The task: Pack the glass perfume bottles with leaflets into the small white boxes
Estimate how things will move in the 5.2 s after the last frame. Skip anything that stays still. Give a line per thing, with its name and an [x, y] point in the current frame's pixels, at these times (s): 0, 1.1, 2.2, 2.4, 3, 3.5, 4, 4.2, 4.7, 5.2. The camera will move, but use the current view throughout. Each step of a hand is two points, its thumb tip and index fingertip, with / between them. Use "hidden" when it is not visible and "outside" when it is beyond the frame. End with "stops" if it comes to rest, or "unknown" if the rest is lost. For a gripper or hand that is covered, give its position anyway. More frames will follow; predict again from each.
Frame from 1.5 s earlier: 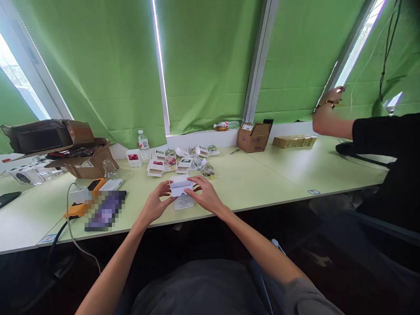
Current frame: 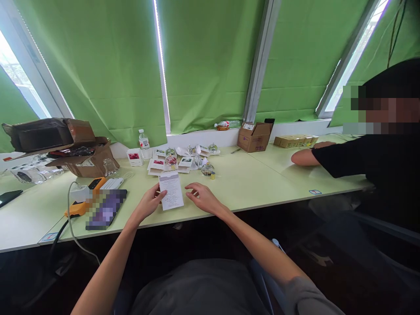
small white box: [171, 191] [169, 192] [158, 185] [157, 185] [149, 191] stops
round glass perfume bottle: [208, 170] [208, 170] [208, 170] [208, 170] [206, 170] [201, 172] [186, 182] stops
left hand: [167, 191]/[169, 185] [174, 202]/[167, 187] [163, 199]/[165, 188] [165, 200]/[165, 192] [180, 203]/[180, 196] [180, 202]/[180, 196] [180, 202]/[180, 191] [181, 202]/[180, 191] [181, 202]/[180, 194] [181, 202]/[181, 195]
right hand: [188, 194]/[184, 189] [180, 210]/[173, 196] [201, 181]/[198, 178] [206, 178]/[202, 175] [209, 169]/[209, 162] [204, 173]/[202, 166] [190, 183]/[187, 174] [192, 179]/[190, 173] [211, 177]/[211, 173] [209, 180]/[207, 176]

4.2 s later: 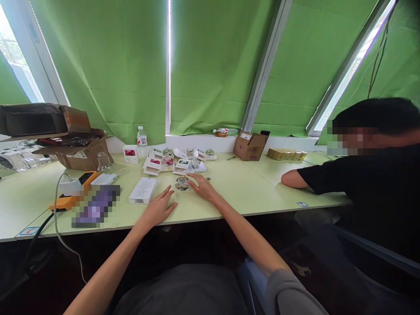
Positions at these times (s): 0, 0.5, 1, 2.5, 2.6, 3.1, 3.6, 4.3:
right hand: [190, 182]/[187, 175] [207, 181]/[207, 177] [205, 184]/[203, 179] [202, 188]/[199, 181] [202, 187]/[199, 180] [205, 187]/[202, 182] [198, 188]/[197, 185] [199, 191]/[198, 193]

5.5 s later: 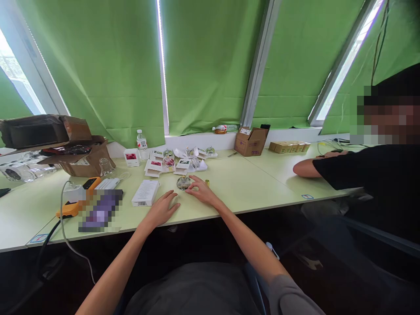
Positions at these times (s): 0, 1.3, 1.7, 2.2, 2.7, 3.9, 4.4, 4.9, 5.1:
round glass perfume bottle: [184, 183] [183, 184] [180, 189] [179, 192] [180, 194] [182, 196] stops
left hand: [179, 204]/[178, 196] [178, 204]/[177, 193] [177, 203]/[174, 188] [175, 198]/[174, 188] [175, 198]/[176, 190] stops
right hand: [186, 191]/[188, 192] [186, 191]/[188, 192] [184, 197]/[186, 197] [183, 199]/[184, 198] [187, 187]/[187, 189] [184, 184]/[183, 183] stops

